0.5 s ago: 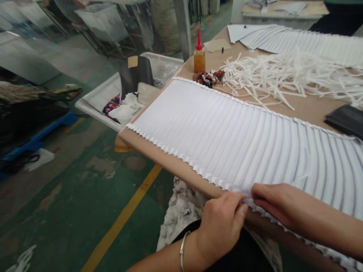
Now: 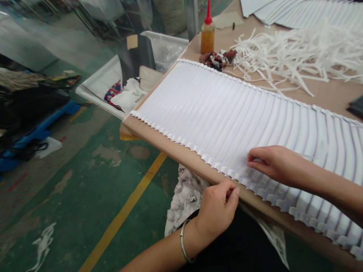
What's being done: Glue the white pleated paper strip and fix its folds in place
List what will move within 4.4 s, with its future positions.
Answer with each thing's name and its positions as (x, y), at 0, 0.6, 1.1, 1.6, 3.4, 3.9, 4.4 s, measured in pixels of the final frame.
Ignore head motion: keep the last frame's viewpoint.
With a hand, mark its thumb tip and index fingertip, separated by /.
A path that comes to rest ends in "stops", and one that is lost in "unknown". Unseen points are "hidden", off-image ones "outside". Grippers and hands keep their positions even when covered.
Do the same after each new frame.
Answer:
thin white tape strip: (272, 161) (280, 150) (261, 139) (254, 138) (247, 145) hidden hidden
thin white tape strip: hidden hidden hidden hidden hidden (311, 98) (288, 182)
left hand: (237, 190)/(237, 198) (233, 183)/(240, 171) (231, 182)/(239, 170) (229, 181)/(239, 170) unknown
right hand: (249, 165)/(252, 169) (246, 158)/(249, 161) (264, 132)/(266, 134) (261, 123)/(264, 125) (289, 85)/(286, 88) (313, 109)/(310, 113) unknown

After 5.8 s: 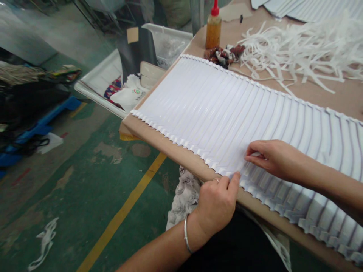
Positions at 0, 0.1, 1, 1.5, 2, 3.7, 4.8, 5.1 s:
thin white tape strip: (264, 156) (262, 146) (254, 138) (251, 139) (249, 140) (258, 146) hidden hidden
thin white tape strip: hidden hidden hidden hidden hidden (334, 110) (307, 188) (291, 176)
left hand: (232, 186)/(238, 173) (232, 186)/(238, 173) (227, 184)/(237, 173) (226, 182)/(236, 172) (223, 182)/(234, 173) unknown
right hand: (247, 158)/(250, 160) (253, 151)/(256, 153) (262, 123)/(266, 125) (274, 98)/(275, 100) (273, 97)/(272, 99) (315, 111)/(314, 115) (267, 205)/(270, 215) (246, 176)/(248, 180)

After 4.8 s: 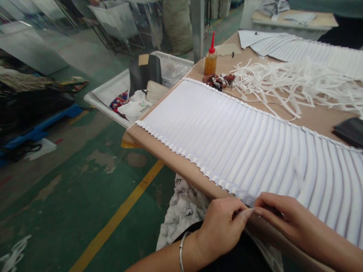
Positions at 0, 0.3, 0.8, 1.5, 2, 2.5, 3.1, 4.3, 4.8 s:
thin white tape strip: (286, 193) (273, 183) (261, 168) (243, 159) (239, 145) (239, 142) (238, 143) (239, 145) hidden
thin white tape strip: hidden hidden hidden hidden hidden hidden hidden (261, 102) (313, 125)
left hand: (249, 212)/(249, 223) (231, 193)/(231, 205) (221, 194)/(227, 189) (219, 188)/(225, 176) (217, 187)/(224, 176) (214, 187)/(224, 175) (212, 188)/(222, 176) (210, 186)/(221, 178) (228, 194)/(238, 190)
right hand: (254, 209)/(258, 221) (237, 183)/(239, 188) (232, 168)/(236, 171) (234, 161)/(238, 164) (243, 140)/(246, 142) (252, 124)/(255, 125) (255, 114)/(255, 116) (261, 101)/(263, 104) (313, 138)/(315, 144)

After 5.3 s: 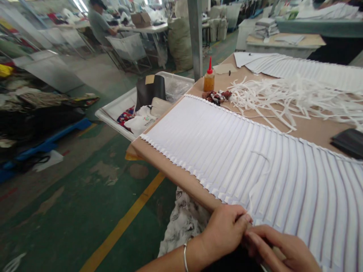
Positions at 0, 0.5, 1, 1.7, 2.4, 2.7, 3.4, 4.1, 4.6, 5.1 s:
thin white tape strip: (261, 178) (252, 195) (231, 171) (231, 164) (229, 151) (230, 150) (229, 150) (232, 153) hidden hidden
thin white tape strip: hidden hidden hidden hidden hidden hidden hidden hidden (265, 195) (255, 197)
left hand: (251, 221)/(252, 235) (225, 208)/(228, 219) (213, 207)/(218, 207) (212, 199)/(218, 186) (207, 198)/(217, 186) (206, 198)/(216, 185) (205, 198)/(215, 186) (206, 198)/(216, 186) (247, 213)/(255, 198) (228, 217)/(234, 223)

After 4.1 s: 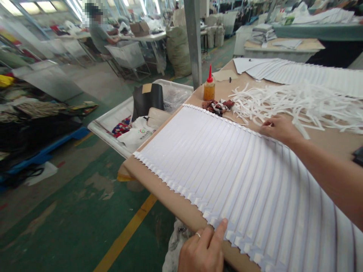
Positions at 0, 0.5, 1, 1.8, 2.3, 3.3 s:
thin white tape strip: hidden (288, 237) (276, 240) (238, 199) (236, 195) (237, 168)
left hand: (213, 240)/(224, 221) outside/(280, 249) (242, 267)/outside (214, 237)/(219, 246) (215, 231)/(220, 212) (206, 230)/(217, 214)
right hand: (263, 128)/(264, 130) (307, 256)/(301, 255) unknown

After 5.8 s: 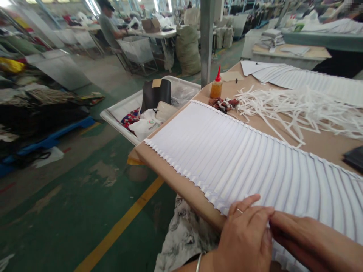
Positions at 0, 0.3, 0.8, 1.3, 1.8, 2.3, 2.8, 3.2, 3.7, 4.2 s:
thin white tape strip: (271, 219) (253, 225) (239, 197) (230, 174) (231, 172) (232, 157) stops
left hand: (264, 229)/(273, 217) (241, 233)/(245, 241) (220, 208)/(222, 216) (207, 208)/(214, 203) (211, 200)/(215, 188) (208, 200)/(214, 189) (205, 200)/(214, 189) stops
right hand: (279, 238)/(262, 230) (263, 224)/(263, 230) (226, 198)/(230, 204) (223, 177)/(226, 179) (223, 175)/(226, 177) (235, 151)/(238, 152) (236, 150)/(240, 152) (238, 147)/(242, 148) (245, 131)/(248, 132) (246, 129)/(248, 130)

